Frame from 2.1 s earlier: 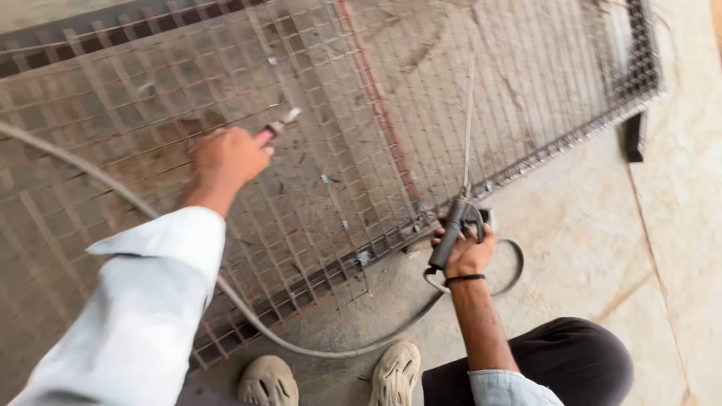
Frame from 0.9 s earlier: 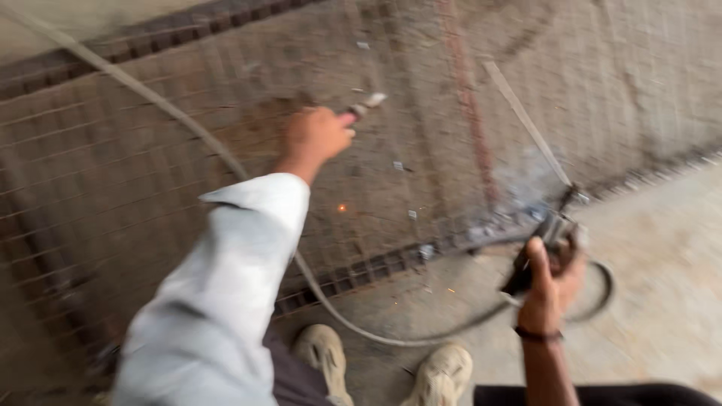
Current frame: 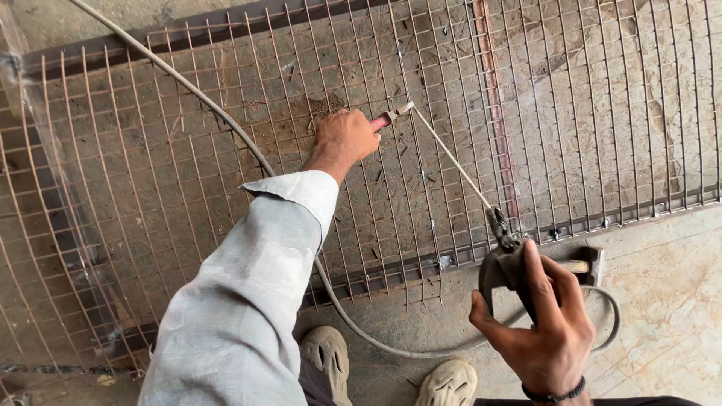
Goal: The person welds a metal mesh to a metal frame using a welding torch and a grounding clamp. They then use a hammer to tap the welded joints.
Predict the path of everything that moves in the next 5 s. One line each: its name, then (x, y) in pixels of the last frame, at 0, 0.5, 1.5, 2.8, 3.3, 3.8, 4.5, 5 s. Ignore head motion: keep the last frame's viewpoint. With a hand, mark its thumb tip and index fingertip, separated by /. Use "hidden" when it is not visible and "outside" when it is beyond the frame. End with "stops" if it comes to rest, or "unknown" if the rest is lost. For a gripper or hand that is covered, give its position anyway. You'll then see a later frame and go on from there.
black welding electrode holder with rod: (516, 264) (526, 261) (532, 259) (534, 264) (539, 220) (527, 225) (524, 226) (515, 228)
right hand: (476, 293)/(528, 239) (485, 292)/(542, 232) (493, 292)/(547, 227) (483, 323)/(550, 253) (504, 293)/(551, 218) (490, 286)/(532, 216) (490, 291)/(530, 219) (489, 293)/(528, 222)

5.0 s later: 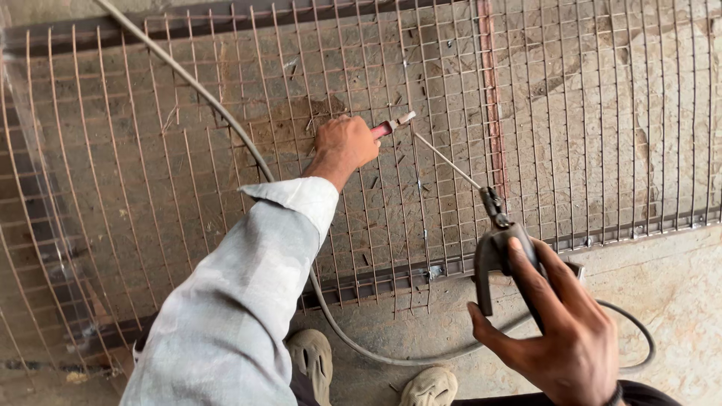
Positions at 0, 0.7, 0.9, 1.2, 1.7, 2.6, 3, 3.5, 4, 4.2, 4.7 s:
black welding electrode holder with rod: (510, 246) (519, 259) (511, 260) (521, 261) (513, 257) (526, 266) (514, 249) (524, 248) (506, 241) (523, 244) (520, 234)
right hand: (480, 308)/(524, 241) (480, 323)/(525, 254) (470, 326)/(514, 259) (515, 298)/(519, 253) (507, 296)/(509, 253) (488, 323)/(534, 260) (479, 309)/(525, 246) (479, 309)/(527, 244) (475, 305)/(515, 235) (485, 307)/(528, 239) (483, 296)/(533, 227)

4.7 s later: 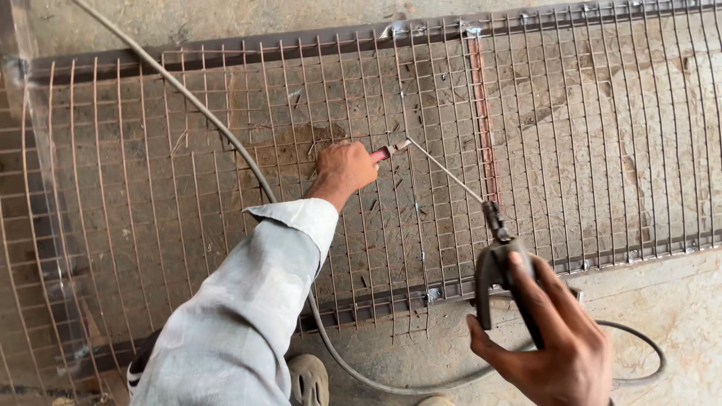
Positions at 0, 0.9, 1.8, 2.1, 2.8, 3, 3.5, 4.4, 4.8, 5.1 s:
black welding electrode holder with rod: (510, 259) (571, 255) (588, 234) (592, 229) (612, 236) (651, 254) (643, 284) (639, 289) (643, 290) (643, 293)
right hand: (477, 322)/(522, 253) (536, 298)/(588, 241) (582, 272)/(617, 217) (583, 269)/(625, 215) (593, 274)/(650, 216) (603, 301)/(688, 233) (604, 315)/(668, 264) (602, 324)/(658, 268) stops

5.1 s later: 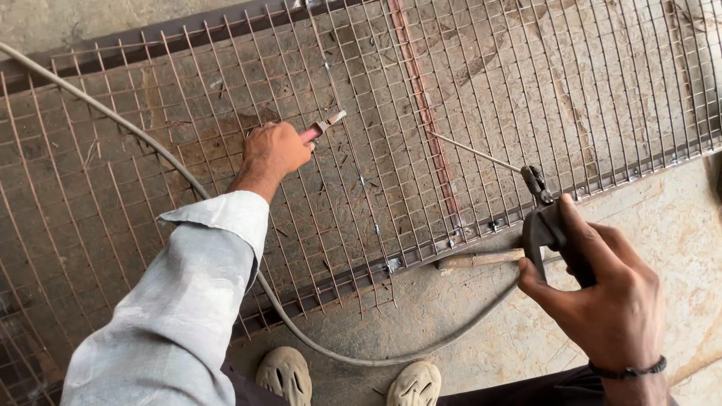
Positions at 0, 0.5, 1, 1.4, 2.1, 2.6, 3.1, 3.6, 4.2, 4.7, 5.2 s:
black welding electrode holder with rod: (555, 224) (562, 231) (572, 230) (511, 257) (527, 253) (530, 256) (530, 257) (533, 256) (522, 256) stops
right hand: (526, 265)/(570, 198) (529, 274)/(571, 202) (552, 256)/(596, 208) (494, 298)/(506, 237) (515, 302)/(538, 238) (504, 295)/(537, 234) (503, 297)/(534, 235) (505, 295)/(538, 232) (500, 297)/(525, 235) stops

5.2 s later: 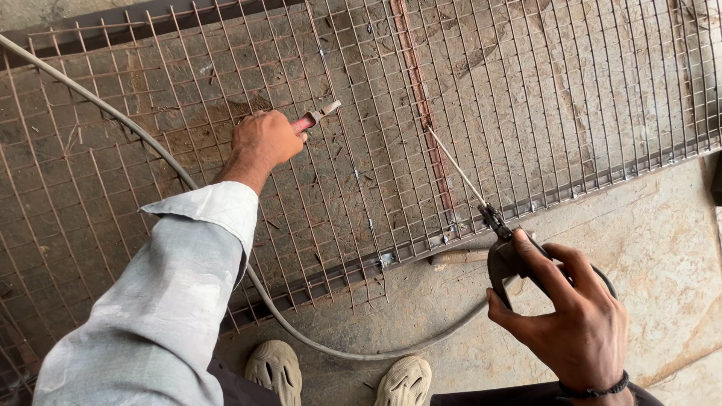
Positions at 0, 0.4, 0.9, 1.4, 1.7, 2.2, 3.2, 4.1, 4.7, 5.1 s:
black welding electrode holder with rod: (516, 255) (522, 253) (525, 251) (523, 252) (559, 242) (512, 251) (511, 254) (494, 255) stops
right hand: (494, 293)/(521, 232) (493, 292)/(527, 230) (499, 290)/(536, 227) (496, 292)/(528, 229) (525, 265)/(575, 214) (486, 287)/(517, 227) (485, 295)/(513, 234) (472, 292)/(492, 238) stops

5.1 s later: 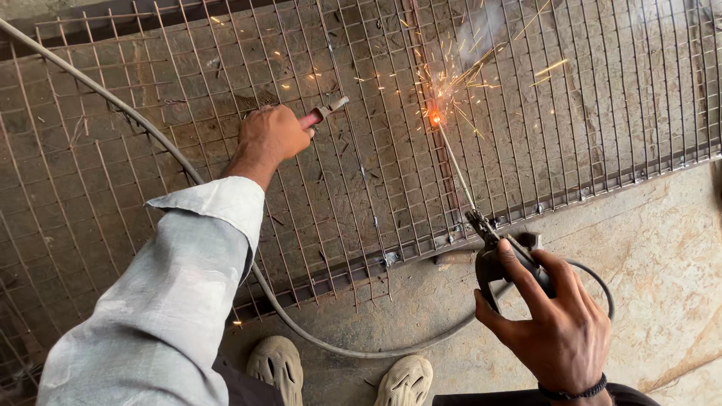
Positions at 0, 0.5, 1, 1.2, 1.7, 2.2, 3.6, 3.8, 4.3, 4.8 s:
black welding electrode holder with rod: (503, 259) (502, 260) (459, 255) (455, 253) (456, 249) (460, 250) (459, 253) (453, 250) (451, 244) (449, 240)
right hand: (481, 293)/(502, 241) (480, 295)/(500, 244) (433, 292)/(467, 235) (429, 290)/(460, 231) (430, 286)/(461, 224) (434, 287)/(465, 224) (435, 298)/(465, 227) (429, 293)/(456, 225) (430, 288)/(459, 220) (427, 286)/(457, 214)

